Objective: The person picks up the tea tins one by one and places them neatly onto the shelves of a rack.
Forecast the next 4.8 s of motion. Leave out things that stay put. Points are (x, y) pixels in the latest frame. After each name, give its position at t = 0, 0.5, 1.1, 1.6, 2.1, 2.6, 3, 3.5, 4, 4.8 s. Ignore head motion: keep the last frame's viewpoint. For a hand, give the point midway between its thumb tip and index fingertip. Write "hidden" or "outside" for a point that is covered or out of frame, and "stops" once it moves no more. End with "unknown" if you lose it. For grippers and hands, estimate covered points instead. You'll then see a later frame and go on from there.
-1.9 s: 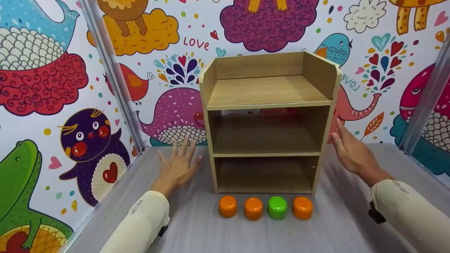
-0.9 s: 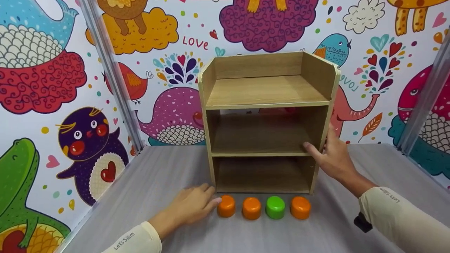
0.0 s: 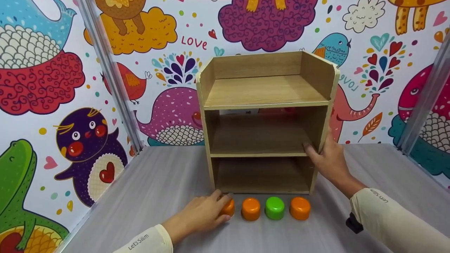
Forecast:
orange tea tin: (226, 207) (225, 208) (226, 202) (227, 188) (232, 169) (236, 138) (232, 119) (234, 105) (227, 94) (223, 89)
left hand: (231, 212) (229, 213) (231, 207) (232, 192) (237, 173) (241, 141) (238, 121) (239, 107) (232, 96) (229, 92)

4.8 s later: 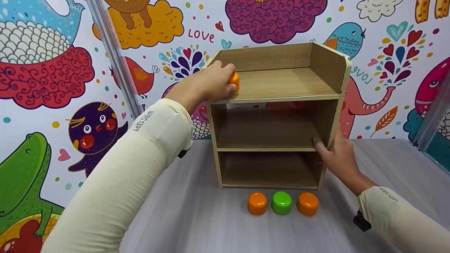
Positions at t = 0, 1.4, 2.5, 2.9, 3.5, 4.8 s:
left hand: (235, 86) (233, 90) (261, 128) (266, 160) (268, 186) (264, 209)

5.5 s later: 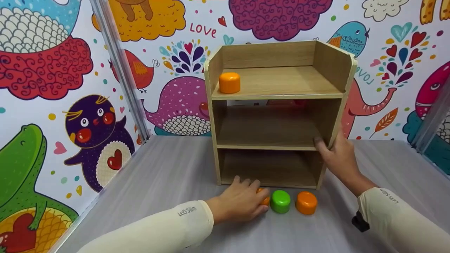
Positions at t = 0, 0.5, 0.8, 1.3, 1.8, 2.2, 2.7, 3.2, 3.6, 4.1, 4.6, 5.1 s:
orange tea tin: (261, 198) (262, 194) (263, 189) (263, 184) (263, 182) (261, 181) (263, 173) (270, 159) (270, 139) (271, 109) (265, 83) (259, 71)
left hand: (267, 204) (268, 199) (270, 193) (269, 187) (270, 186) (269, 185) (270, 178) (277, 163) (279, 142) (281, 111) (275, 85) (268, 74)

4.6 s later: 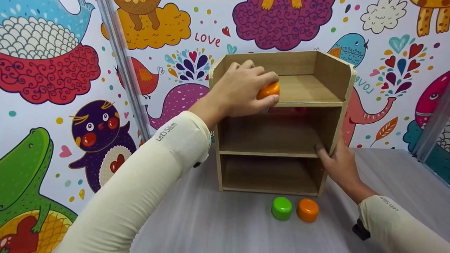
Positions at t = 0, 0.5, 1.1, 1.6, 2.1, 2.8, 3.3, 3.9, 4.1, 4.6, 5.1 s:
orange tea tin: (268, 91) (261, 80) (257, 83) (258, 86) (258, 88) stops
left hand: (277, 93) (270, 82) (264, 85) (266, 88) (263, 89) (271, 90) (282, 106) (281, 126) (282, 131) (284, 153) (292, 183)

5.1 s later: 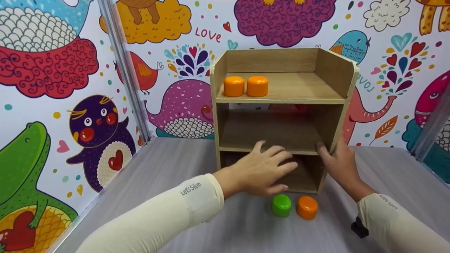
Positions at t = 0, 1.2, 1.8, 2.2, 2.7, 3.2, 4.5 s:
green tea tin: (281, 205) (283, 205) (282, 205) (283, 205) (282, 205) (284, 200) (294, 170)
left hand: (292, 180) (291, 207) (288, 212) (288, 213) (288, 213) (289, 208) (299, 178)

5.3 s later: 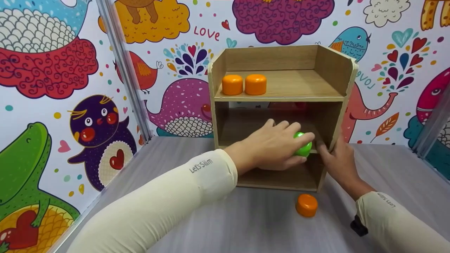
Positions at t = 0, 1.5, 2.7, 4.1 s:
green tea tin: (302, 144) (296, 95) (285, 81) (284, 84)
left hand: (307, 152) (304, 100) (293, 84) (298, 84)

